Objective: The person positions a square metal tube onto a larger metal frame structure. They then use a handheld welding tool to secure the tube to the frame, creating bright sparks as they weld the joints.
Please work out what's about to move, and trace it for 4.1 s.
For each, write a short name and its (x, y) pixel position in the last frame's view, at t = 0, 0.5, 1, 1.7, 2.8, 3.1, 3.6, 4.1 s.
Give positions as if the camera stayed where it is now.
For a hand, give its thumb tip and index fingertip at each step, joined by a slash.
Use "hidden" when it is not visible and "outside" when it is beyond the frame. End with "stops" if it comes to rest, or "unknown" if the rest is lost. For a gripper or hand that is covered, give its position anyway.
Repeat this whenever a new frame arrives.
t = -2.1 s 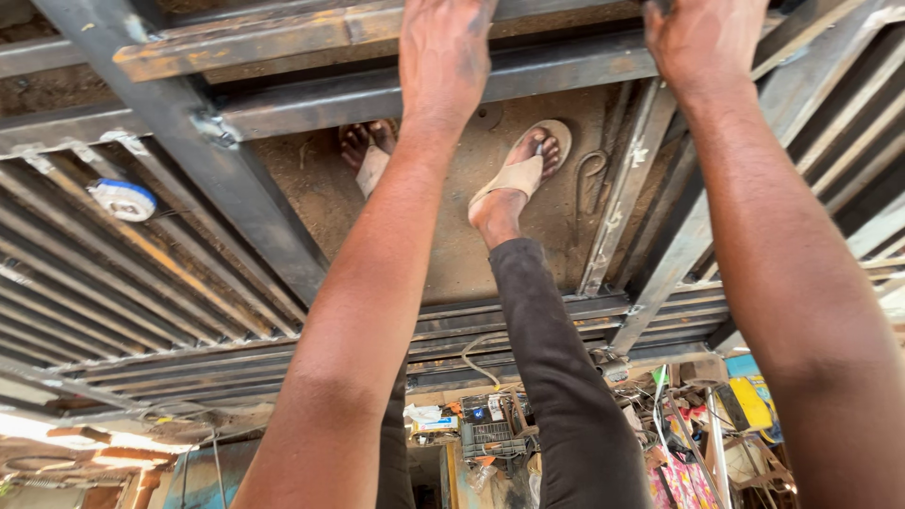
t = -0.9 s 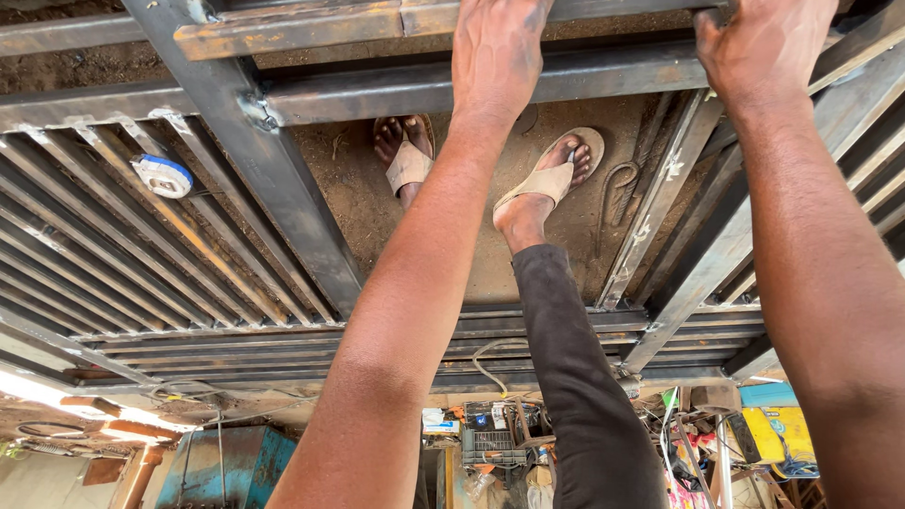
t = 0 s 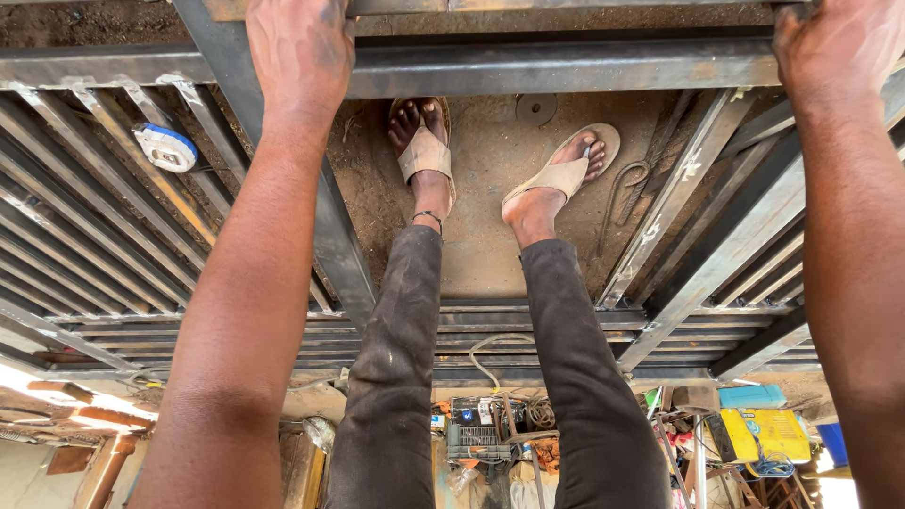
long square metal tube: (672, 3) (664, 2) (689, 3) (679, 6) (704, 12) (702, 12) stops
short rusty square metal tube: (332, 6) (330, 13) (342, 21) (325, 19) (350, 21) stops
left hand: (336, 21)/outside (320, 17)/outside (343, 3)/outside (364, 20)/outside (370, 16)/outside (363, 24)/outside (360, 20)/outside (362, 13)/outside
right hand: (800, 26)/(821, 11) (798, 37)/(815, 3) (804, 42)/outside (783, 48)/(786, 1) (467, 46)/outside stops

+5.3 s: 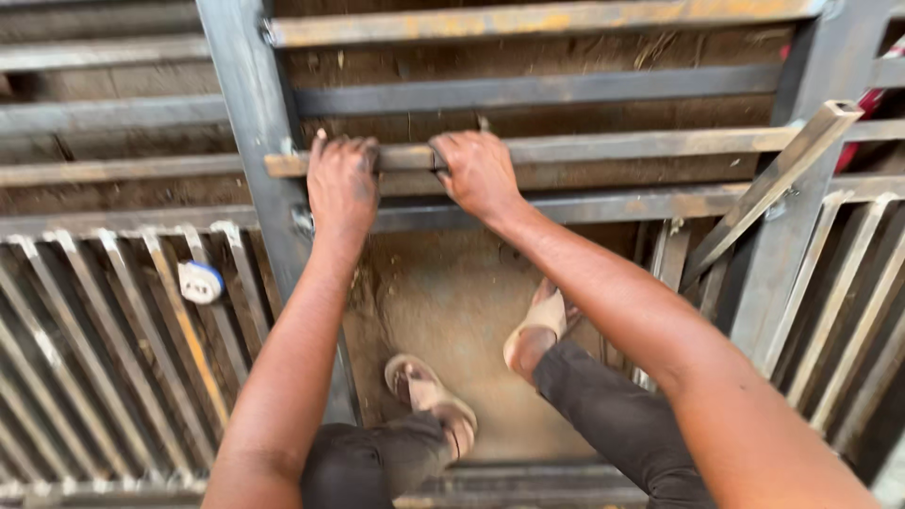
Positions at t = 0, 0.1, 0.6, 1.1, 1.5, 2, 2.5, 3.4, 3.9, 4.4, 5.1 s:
long square metal tube: (622, 146) (617, 142) (615, 156) (613, 156) (616, 163) (621, 164) (625, 163) (598, 179) (599, 170) (600, 161) (629, 173)
short rusty square metal tube: (349, 160) (346, 154) (352, 157) (358, 158) (359, 162) (358, 165) (361, 172) (372, 189) (373, 183) (368, 179) (363, 172)
left hand: (370, 150)/(374, 137) (375, 164)/(370, 147) (360, 154)/(365, 155) (378, 163)/(377, 152) (368, 156)/(379, 152) (365, 169)/(381, 142) (383, 183)/(393, 148) (394, 203)/(399, 170) (393, 200)/(398, 165) (392, 195)/(393, 158) (384, 186)/(390, 154)
right hand: (438, 174)/(436, 148) (434, 169)/(435, 143) (437, 171)/(435, 148) (444, 168)/(437, 147) (442, 174)/(440, 153) (431, 212)/(433, 165) (443, 212)/(451, 167) (734, 177)/(737, 182) (741, 172)/(742, 180) (730, 177)/(736, 163) (452, 190)/(459, 162)

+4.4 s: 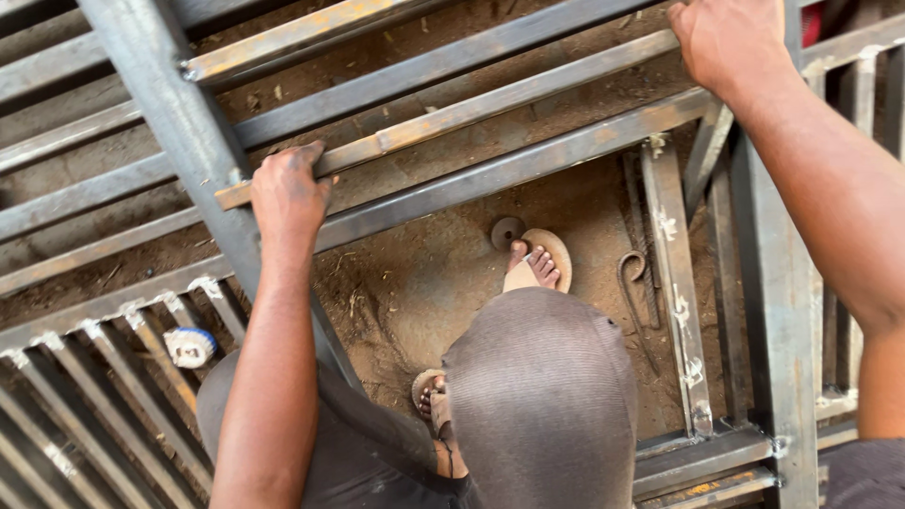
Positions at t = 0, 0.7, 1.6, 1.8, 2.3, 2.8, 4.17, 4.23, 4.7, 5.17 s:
long square metal tube: (544, 81) (565, 69) (566, 70) (563, 67) (555, 67) (549, 67) (552, 63) (554, 61) (577, 84) (477, 99)
short rusty square metal tube: (298, 170) (301, 153) (305, 155) (306, 152) (309, 153) (316, 147) (313, 148) (313, 148) (315, 151) hidden
left hand: (330, 179)/(316, 140) (317, 172)/(309, 136) (320, 174)/(313, 138) (318, 173)/(313, 136) (308, 173)/(304, 136) (291, 161)/(301, 140) (294, 160)/(299, 141) (294, 160)/(299, 141) (328, 164)/(320, 143) (436, 250)/(416, 195)
right hand: (687, 45)/(689, 28) (388, 155)/(382, 122) (386, 146)/(383, 130) (383, 148)/(383, 130) (374, 150)/(362, 123) (372, 150)/(363, 124) (374, 147)/(363, 126) (374, 146)/(363, 126) (390, 168)/(375, 94) (654, 326)/(674, 288)

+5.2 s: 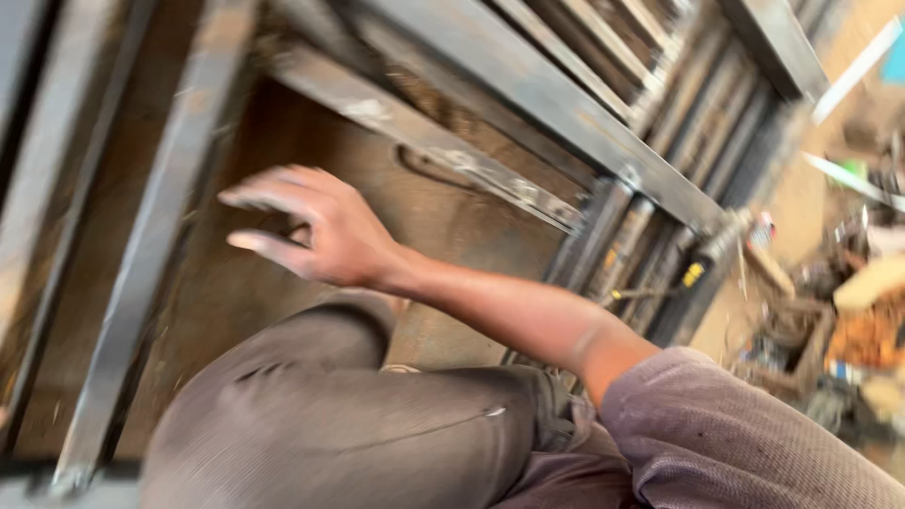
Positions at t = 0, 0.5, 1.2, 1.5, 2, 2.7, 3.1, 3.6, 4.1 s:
welding electrode holder with rod: (718, 243) (718, 243) (362, 376) (38, 497) hidden outside outside outside outside
left hand: (128, 324)/(39, 302) (235, 276)/(180, 246) outside outside outside unknown
right hand: (248, 248)/(234, 199) (540, 182)/(586, 172) (309, 180)/(332, 115) (4, 245)/outside outside (0, 376)/outside outside outside outside

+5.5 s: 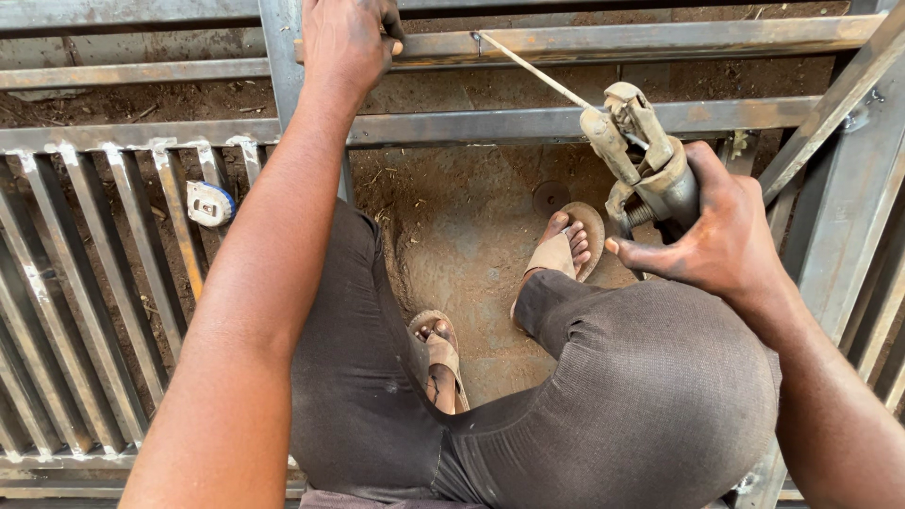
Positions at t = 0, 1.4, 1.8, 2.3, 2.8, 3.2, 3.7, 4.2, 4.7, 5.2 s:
short rusty square metal tube: (387, 48) (387, 46) (384, 49) (383, 42) (378, 36) (378, 32) (382, 35) stops
welding electrode holder with rod: (648, 161) (648, 162) (647, 165) (670, 165) (644, 181) (640, 176) (640, 185) (647, 215) (613, 219) (604, 219)
left hand: (397, 41)/(390, 31) (397, 42)/(391, 30) (386, 40)/(382, 17) (394, 37)/(387, 30) (383, 26)/(375, 16) (380, 29)/(376, 24) (389, 38)/(381, 20) (397, 31)/(388, 15) (399, 27)/(387, 13) (393, 33)/(385, 18)
right hand: (618, 242)/(654, 161) (616, 242)/(648, 157) (613, 241)/(649, 152) (626, 239)/(665, 159) (617, 253)/(651, 167) (613, 250)/(644, 167) (614, 254)/(645, 171) (619, 259)/(652, 185) (614, 255)/(638, 196) (603, 255)/(627, 194)

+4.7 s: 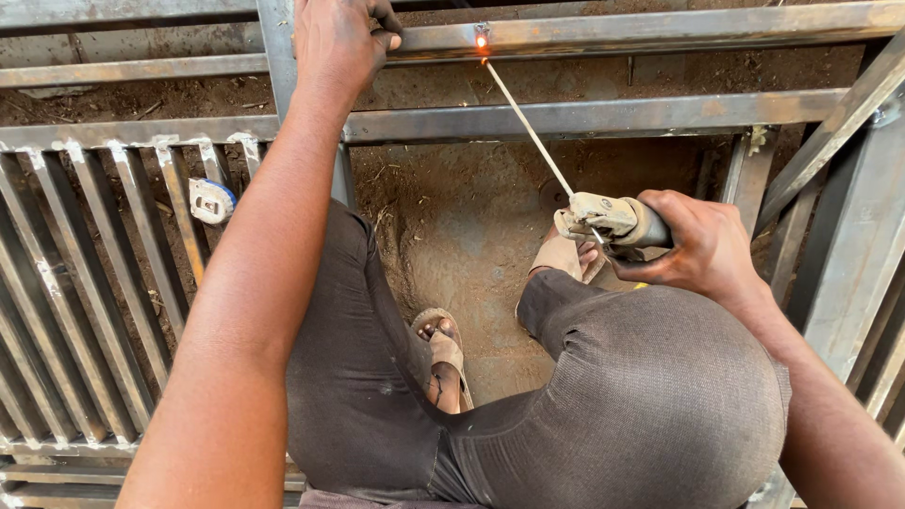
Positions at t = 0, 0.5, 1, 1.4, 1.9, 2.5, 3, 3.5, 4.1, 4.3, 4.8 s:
long square metal tube: (686, 28) (686, 28) (686, 28) (686, 28) (686, 28) (686, 28) (686, 28) (661, 42) (661, 50) (659, 53) (652, 49)
welding electrode holder with rod: (615, 223) (606, 224) (595, 238) (601, 230) (613, 230) (632, 205) (682, 192) (714, 184) (691, 185) (656, 199) (639, 189)
left hand: (399, 37)/(387, 24) (393, 43)/(384, 29) (397, 44)/(386, 30) (397, 47)/(388, 34) (395, 47)/(371, 25) (400, 47)/(391, 36) (399, 56)/(383, 42) (390, 72)/(387, 43) (396, 72)/(379, 29) (397, 69)/(380, 34) (360, 38)/(341, 19)
right hand: (618, 260)/(641, 199) (605, 260)/(629, 198) (597, 267)/(620, 216) (603, 260)/(624, 208) (606, 258)/(628, 210) (609, 255)/(630, 185) (627, 245)/(674, 174) (642, 256)/(715, 152) (634, 257)/(683, 180) (615, 266)/(658, 186) (601, 261)/(638, 185)

